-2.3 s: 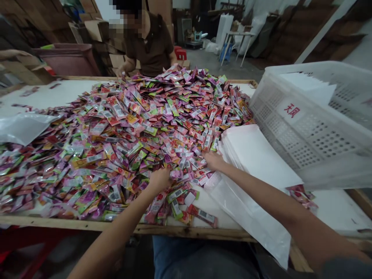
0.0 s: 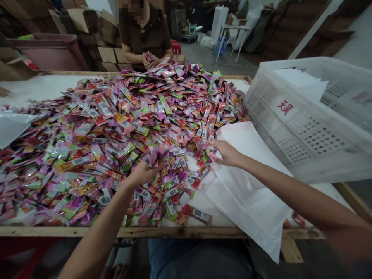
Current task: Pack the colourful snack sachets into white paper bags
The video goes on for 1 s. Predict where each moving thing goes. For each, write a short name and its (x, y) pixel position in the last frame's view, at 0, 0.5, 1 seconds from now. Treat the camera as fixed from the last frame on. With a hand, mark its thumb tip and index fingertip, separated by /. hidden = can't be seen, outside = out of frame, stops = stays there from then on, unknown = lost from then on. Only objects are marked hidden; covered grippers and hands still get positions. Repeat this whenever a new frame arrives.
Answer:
bunch of colourful snack sachets: (209, 152) (200, 181) (211, 170)
handful of purple snack sachets: (155, 156) (175, 164) (178, 174)
left hand: (165, 162)/(162, 163) (178, 170)/(175, 159) (172, 182)/(174, 166)
right hand: (207, 156)/(203, 153) (198, 181)/(199, 181) (213, 171)/(208, 168)

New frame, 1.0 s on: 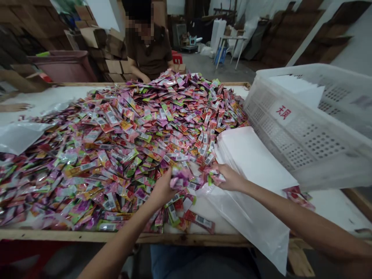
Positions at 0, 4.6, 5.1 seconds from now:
white paper bag: (255, 158) (186, 174) (213, 196)
left hand: (174, 187)/(176, 171) (218, 199)/(214, 193) (217, 237)/(213, 225)

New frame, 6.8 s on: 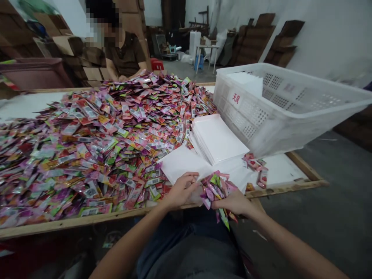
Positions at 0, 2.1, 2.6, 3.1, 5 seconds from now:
white paper bag: (186, 169) (190, 170) (194, 168) (187, 164) (187, 169)
bunch of colourful snack sachets: (218, 194) (202, 210) (197, 205) hidden hidden
left hand: (197, 182)/(197, 189) (192, 196)/(187, 188) (184, 199)/(188, 193) (184, 197)/(189, 199) (197, 204)/(200, 201)
right hand: (212, 204)/(211, 195) (200, 195)/(201, 196) (198, 193)/(198, 196) unknown

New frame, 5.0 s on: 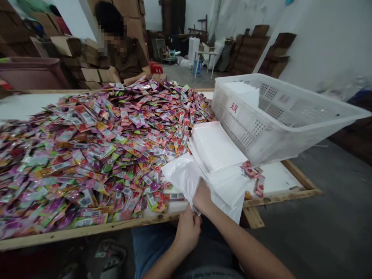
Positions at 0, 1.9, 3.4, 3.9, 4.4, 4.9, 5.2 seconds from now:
white paper bag: (186, 178) (186, 200) (176, 215) (166, 225) (172, 213) (172, 208) (171, 203)
left hand: (196, 215)/(199, 212) (190, 239)/(193, 230) (166, 251)/(171, 248) (143, 261)/(145, 223) (151, 254)/(162, 248) (150, 252)/(153, 249) (154, 216)/(149, 225)
right hand: (190, 188)/(189, 181) (190, 244)/(181, 234) (195, 249)/(179, 248) (189, 247)/(187, 250) (197, 237)/(199, 239) (193, 233)/(195, 231) (187, 211)/(191, 209)

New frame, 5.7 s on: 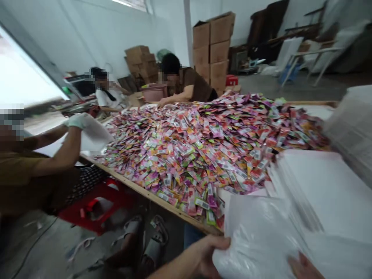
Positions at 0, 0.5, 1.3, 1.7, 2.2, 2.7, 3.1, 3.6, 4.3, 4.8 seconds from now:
white paper bag: (262, 239) (190, 176) (135, 129) stops
handful of green snack sachets: hidden hidden hidden hidden hidden (196, 160) (194, 167) (201, 169) (202, 173) (210, 182)
handful of pink snack sachets: hidden hidden hidden hidden hidden (248, 167) (236, 168) (240, 184) (222, 169) (240, 172)
right hand: (274, 253)/(262, 249) (277, 224)/(268, 230) (213, 172)/(216, 160) (241, 186)/(241, 171) (234, 175)/(233, 172) (238, 169)/(242, 169) (231, 166)/(233, 170) (235, 189)/(239, 187) (218, 170)/(222, 170) (230, 176)/(236, 176)

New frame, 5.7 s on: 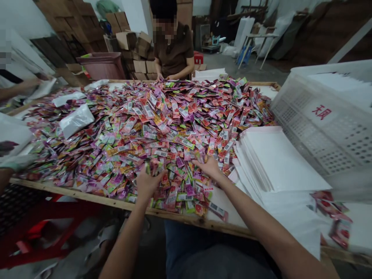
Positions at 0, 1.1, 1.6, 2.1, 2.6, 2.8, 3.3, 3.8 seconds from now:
handful of green snack sachets: (154, 168) (163, 188) (164, 189) (169, 156) (166, 164) (150, 151) (163, 158) (148, 155)
handful of pink snack sachets: (201, 158) (201, 158) (206, 170) (196, 135) (194, 148) (200, 151) (179, 152) (224, 152)
left hand: (165, 171)/(155, 171) (176, 192)/(167, 189) (171, 192)/(168, 185) (167, 161)/(171, 158) (163, 163)/(169, 154) (155, 155)/(156, 151) (163, 160)/(167, 157) (150, 160)/(154, 152)
right hand: (195, 163)/(202, 164) (199, 164)/(201, 160) (208, 176)/(207, 172) (191, 141)/(192, 140) (190, 152)/(192, 148) (191, 154)/(194, 154) (175, 159)/(178, 156) (215, 157)/(218, 151)

